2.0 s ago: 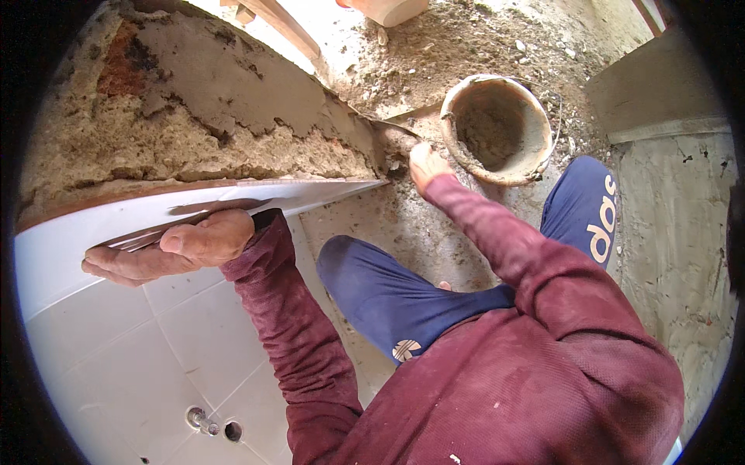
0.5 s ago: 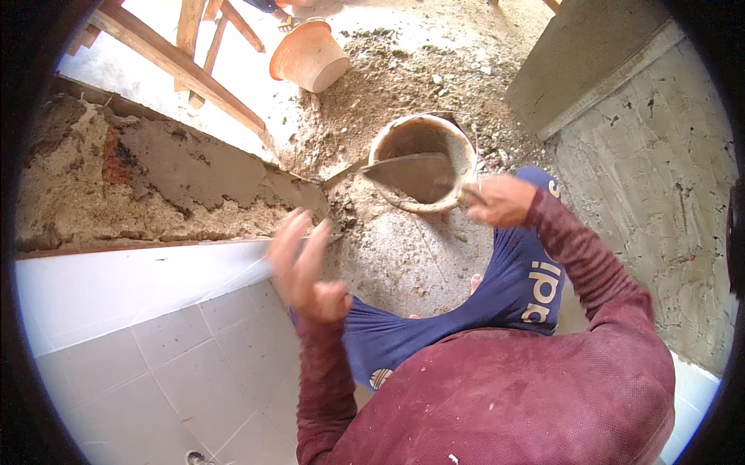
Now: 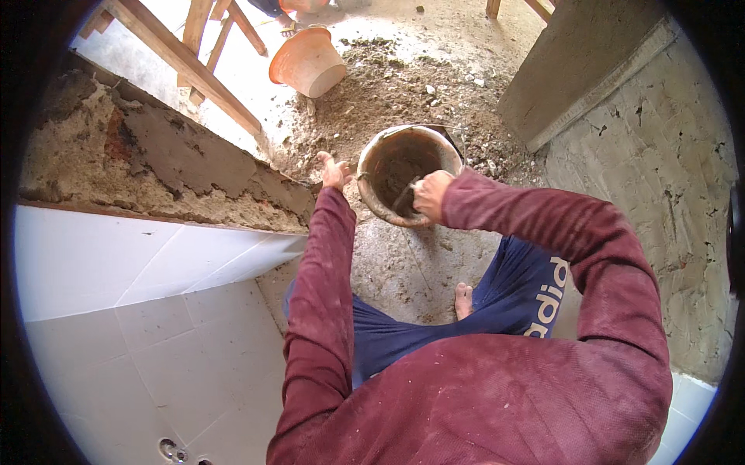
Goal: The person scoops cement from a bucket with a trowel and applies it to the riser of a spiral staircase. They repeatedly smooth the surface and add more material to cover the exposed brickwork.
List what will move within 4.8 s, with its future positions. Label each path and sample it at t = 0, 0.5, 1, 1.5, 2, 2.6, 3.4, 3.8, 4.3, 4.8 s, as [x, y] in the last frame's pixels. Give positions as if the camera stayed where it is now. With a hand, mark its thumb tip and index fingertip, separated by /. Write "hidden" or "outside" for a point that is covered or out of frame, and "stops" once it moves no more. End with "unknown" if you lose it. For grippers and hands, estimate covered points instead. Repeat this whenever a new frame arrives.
metal trowel with orange-brown handle: [406, 196] [432, 193] [454, 202] [433, 232] [440, 177] [338, 209] [300, 225] [316, 268] [318, 234] [320, 246]
cement-coated bucket with wire handle: [410, 176] [424, 183] [435, 198] [437, 213] [428, 155] [418, 155] stops
left hand: [316, 151]/[345, 162] [380, 167]/[381, 158] [399, 185]/[404, 173] [414, 195]/[415, 190] [391, 170]/[390, 164] [123, 321]/[76, 302] [115, 265]/[65, 261] [118, 258]/[69, 255] [117, 248]/[68, 260] [114, 254]/[68, 267]
right hand: [432, 208]/[439, 205] [458, 209]/[461, 204] [477, 227]/[479, 224] [450, 256]/[458, 250] [466, 220]/[459, 207] [349, 259]/[349, 249] [326, 232]/[323, 260] [345, 269]/[354, 296] [351, 237]/[355, 264] [348, 243]/[358, 268]

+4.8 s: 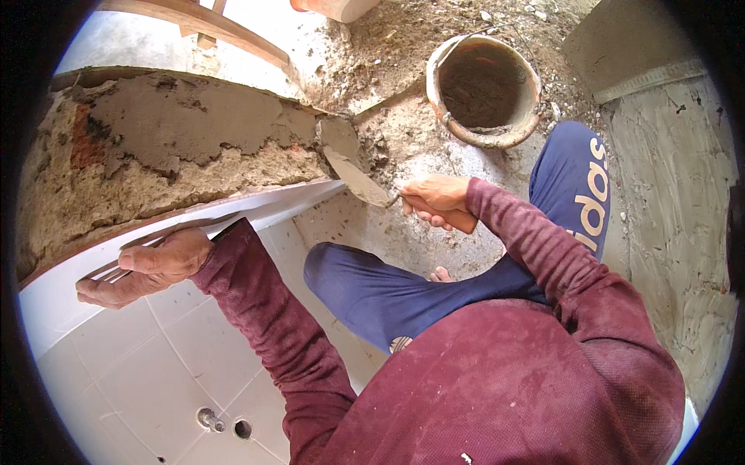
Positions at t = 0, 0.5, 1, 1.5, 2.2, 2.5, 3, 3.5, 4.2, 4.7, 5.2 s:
metal trowel with orange-brown handle: [369, 189] [344, 165] [373, 196] [369, 183] [359, 181] [353, 160] [352, 233] [386, 170] [375, 220] [330, 189] [365, 166]
left hand: [123, 258]/[82, 283] [122, 255]/[81, 280] [121, 258]/[80, 283] [117, 268]/[78, 288] [127, 258]/[82, 283] [125, 266]/[81, 282] [129, 288]/[84, 280] [126, 288]/[80, 281] [127, 270]/[81, 272] [127, 275]/[82, 282] [125, 286]/[87, 282]
right hand: [400, 187]/[411, 215] [374, 177]/[374, 207] [414, 206]/[417, 233] [408, 187]/[413, 212] [401, 186]/[403, 211] [379, 168]/[378, 192] [404, 241]/[413, 269] [409, 173]/[410, 196] [406, 220]/[417, 250] [367, 194]/[378, 229] [387, 168]/[393, 190]

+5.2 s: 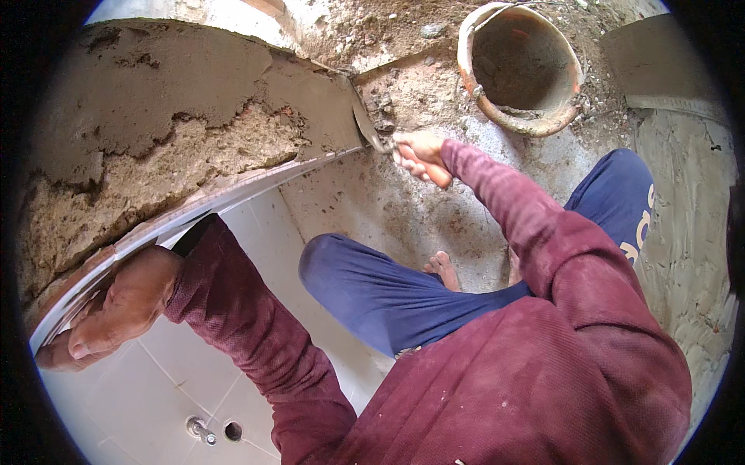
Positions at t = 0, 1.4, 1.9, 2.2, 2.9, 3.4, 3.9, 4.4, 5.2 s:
metal trowel with orange-brown handle: [369, 131] [422, 185] [359, 108] [354, 105] [330, 198] [528, 35] [557, 71] [545, 130] [560, 102]
cement-coated bucket with wire handle: [519, 69] [519, 69] [519, 69] [519, 69] [519, 69] [511, 62] [541, 87] [537, 105] [494, 61]
right hand: [394, 136]/[399, 162] [468, 173]/[480, 198] [383, 114]/[378, 130] [378, 109]/[375, 127] [408, 210]/[407, 242] [561, 67]/[562, 61] [584, 114]/[584, 99] [558, 160]/[568, 156] [582, 177]/[563, 151]

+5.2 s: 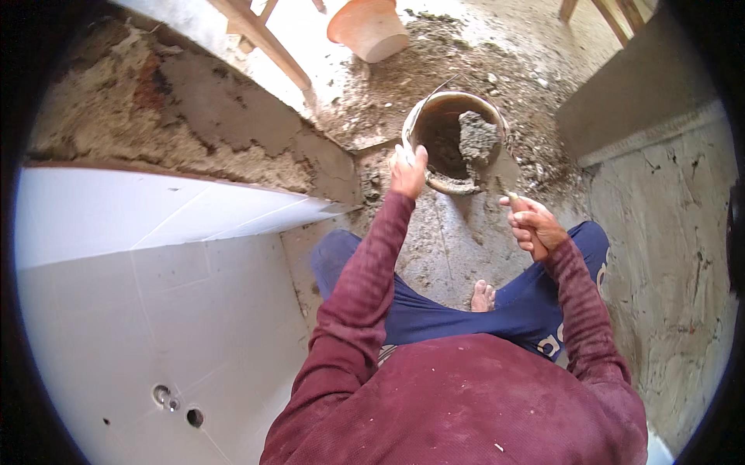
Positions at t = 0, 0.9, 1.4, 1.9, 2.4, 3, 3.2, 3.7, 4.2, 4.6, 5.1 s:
metal trowel with orange-brown handle: [495, 165] [351, 185] [318, 163] [300, 216] [346, 180] [358, 209] [338, 164] [288, 205] [355, 147] [275, 187] [309, 177]
left hand: [421, 150]/[396, 145] [91, 217]/[48, 188] [106, 203]/[51, 198] [99, 217]/[49, 197] [93, 215]/[45, 185] [90, 221]/[43, 199] [94, 209]/[48, 188] [95, 221]/[51, 182] [99, 235]/[58, 185] [110, 241]/[65, 177] [167, 336]/[148, 267]
right hand: [514, 218]/[501, 203] [376, 194]/[362, 209] [351, 175]/[344, 202] [343, 236]/[347, 268] [362, 195]/[356, 221] [388, 221]/[385, 250] [364, 172]/[358, 193] [340, 230]/[345, 263] [359, 240]/[366, 222] [273, 274]/[284, 244] [368, 208]/[357, 251]

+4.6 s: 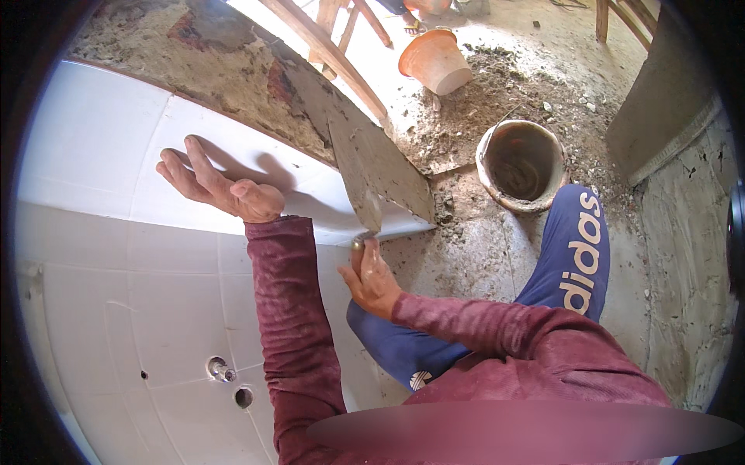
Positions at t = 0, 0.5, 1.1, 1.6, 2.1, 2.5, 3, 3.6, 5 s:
metal trowel with orange-brown handle: [362, 194] [397, 181] [532, 161] [522, 150] [552, 166] [547, 183] [583, 180] [697, 342] [294, 100]
cement-coated bucket with wire handle: [521, 165] [521, 165] [521, 165] [522, 167] [547, 186] [545, 191] [590, 146] hidden [266, 373]
left hand: [232, 193]/[191, 137] [253, 295]/[249, 234] [468, 139]/[450, 139] [474, 127]/[472, 140] [523, 166]/[518, 159] [527, 179]/[519, 168] [554, 146]/[532, 133] unknown
right hand: [353, 270]/[366, 245] [445, 210]/[435, 246] [563, 197]/[561, 185] [537, 178]/[539, 175] [572, 206]/[569, 185] [570, 220]/[567, 204] [600, 218]/[602, 217] unknown

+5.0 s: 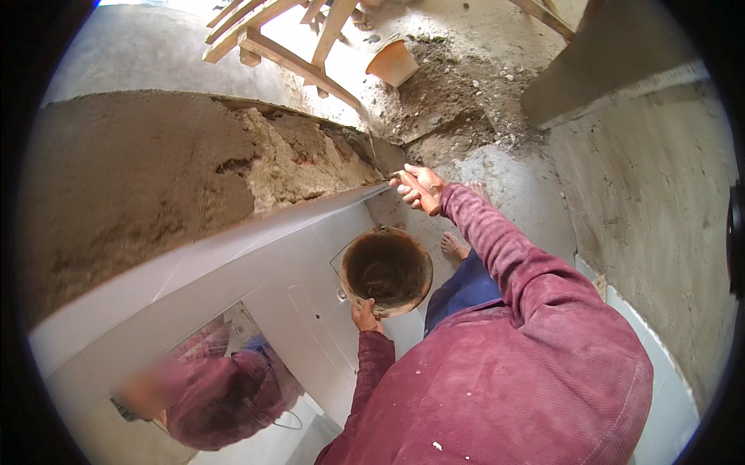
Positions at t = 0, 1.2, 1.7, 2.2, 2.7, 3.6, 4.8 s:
metal trowel with orange-brown handle: [377, 164] [378, 158] [320, 180] [334, 169] [373, 156] [350, 184] [425, 306]
cement-coated bucket with wire handle: [385, 272] [395, 274] [396, 301] [399, 300] [405, 304] [396, 284] [413, 329]
left hand: [371, 301]/[363, 292] [386, 308]/[374, 303] [388, 325]/[381, 325] [389, 327]/[380, 324] [397, 335]/[387, 333] [380, 317]/[373, 319] [359, 333]/[350, 319]
right hand: [406, 168]/[396, 183] [405, 163]/[405, 186] [367, 190]/[376, 218] [368, 181]/[375, 206] [392, 166]/[397, 181] [387, 185]/[392, 215] [464, 269]/[437, 268]

